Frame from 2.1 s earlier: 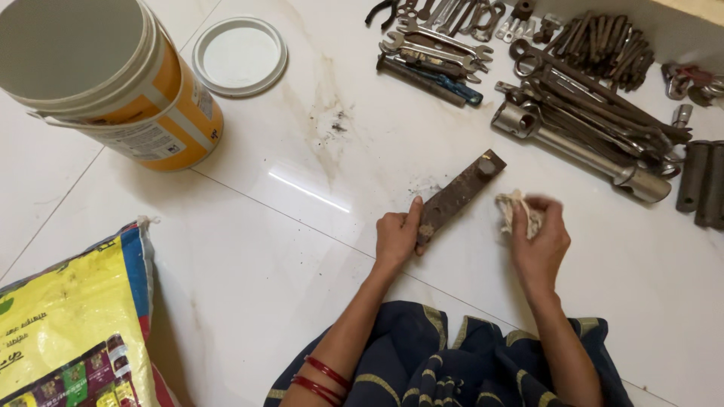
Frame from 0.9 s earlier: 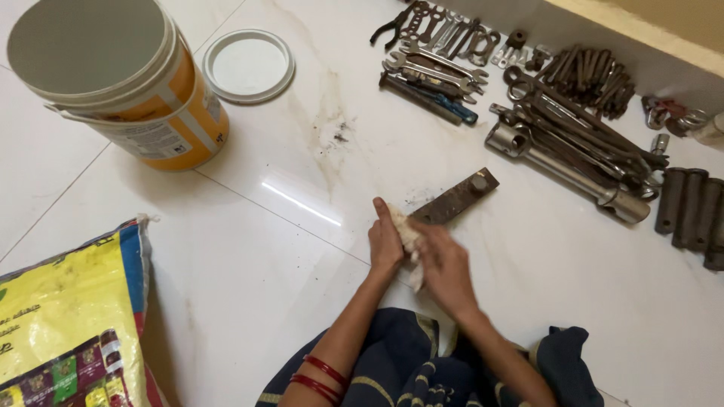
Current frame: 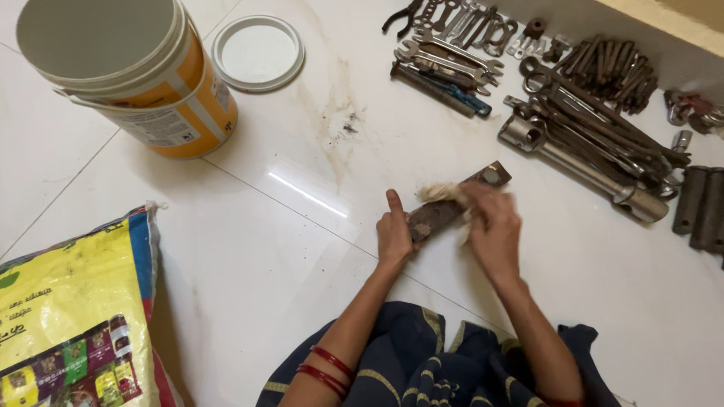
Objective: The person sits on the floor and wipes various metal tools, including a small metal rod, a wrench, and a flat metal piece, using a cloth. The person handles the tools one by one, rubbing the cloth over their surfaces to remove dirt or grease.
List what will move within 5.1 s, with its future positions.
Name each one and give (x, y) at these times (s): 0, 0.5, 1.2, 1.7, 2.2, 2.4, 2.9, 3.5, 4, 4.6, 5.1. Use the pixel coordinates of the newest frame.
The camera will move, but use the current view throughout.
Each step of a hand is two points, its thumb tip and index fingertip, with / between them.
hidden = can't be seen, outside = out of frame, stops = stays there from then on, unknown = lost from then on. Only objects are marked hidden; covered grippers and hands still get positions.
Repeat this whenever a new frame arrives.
off-white cloth rag: (449, 199) (460, 210) (522, 186) (488, 201) (475, 192) (431, 211) (449, 225) (495, 233) (499, 234) (431, 205) (473, 208)
left hand: (390, 191)/(412, 237) (415, 197)/(417, 236) (417, 200)/(417, 238) (415, 199)/(420, 237) (413, 199)/(418, 238) (413, 199)/(418, 233) (432, 204)/(426, 237) (415, 228)/(411, 232) (409, 218)/(412, 216) (410, 231)/(407, 218) (418, 231)/(408, 217)
right hand: (475, 212)/(459, 188) (476, 210)/(468, 192) (527, 194)/(516, 185) (490, 204)/(506, 184) (480, 202)/(476, 181) (441, 249)/(430, 220) (475, 232)/(459, 216) (532, 240)/(520, 220) (531, 241)/(521, 222) (424, 237)/(420, 207) (484, 200)/(475, 170)

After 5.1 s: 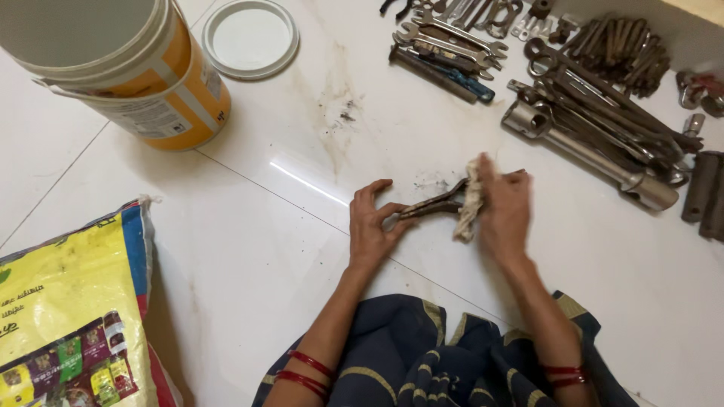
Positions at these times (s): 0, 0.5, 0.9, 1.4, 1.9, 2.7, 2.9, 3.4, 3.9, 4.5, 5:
off-white cloth rag: (471, 199) (464, 186) (476, 201) (473, 204) (441, 204) (472, 200) (454, 188) (440, 196) (423, 211) (436, 213) (444, 231)
right hand: (482, 191)/(473, 159) (491, 198)/(470, 166) (499, 194)/(490, 167) (498, 199)/(484, 171) (453, 213)/(445, 189) (497, 204)/(492, 165) (444, 229)/(439, 193) (421, 238)/(425, 202) (420, 235)/(421, 197) (414, 231)/(421, 216) (441, 233)/(444, 219)

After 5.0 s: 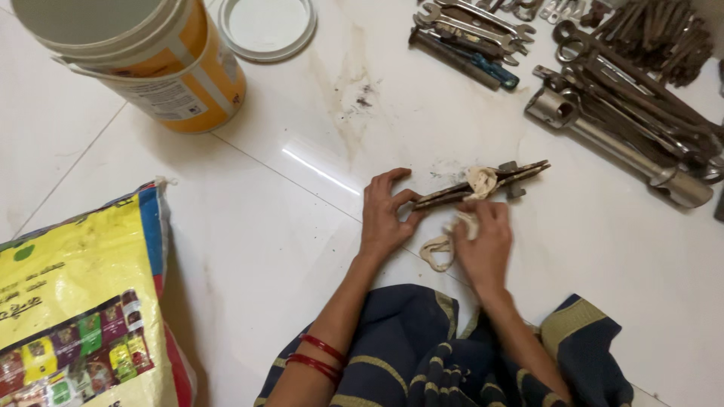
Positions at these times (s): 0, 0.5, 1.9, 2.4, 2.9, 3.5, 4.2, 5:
off-white cloth rag: (464, 218) (451, 228) (473, 236) (507, 211) (467, 187) (469, 190) (475, 181) (480, 181)
left hand: (424, 213)/(418, 201) (420, 211)/(415, 201) (421, 186)/(433, 176) (414, 213)/(425, 197) (432, 230)/(425, 181) (425, 224)/(417, 190) stops
right hand: (460, 220)/(464, 206) (443, 215)/(452, 210) (453, 261)/(485, 228) (509, 211)/(518, 200) (472, 186)/(472, 179) (479, 188)/(475, 178) (481, 184)/(483, 176) (467, 219)/(450, 189)

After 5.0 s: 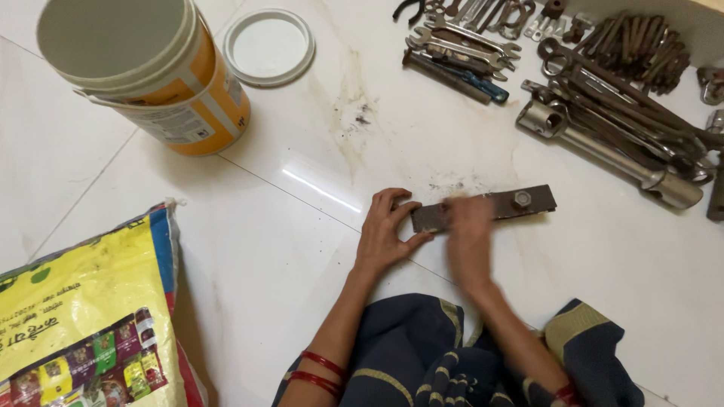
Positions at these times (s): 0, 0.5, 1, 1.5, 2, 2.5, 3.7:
off-white cloth rag: (476, 194) (479, 194) (468, 190) (438, 208) (461, 212) (472, 206) (514, 192)
right hand: (465, 231)/(447, 202) (501, 202)/(486, 181) (498, 190)/(483, 171) (459, 201)/(452, 187) (436, 224)/(421, 199) (476, 206)/(481, 181) (537, 156)/(529, 178)

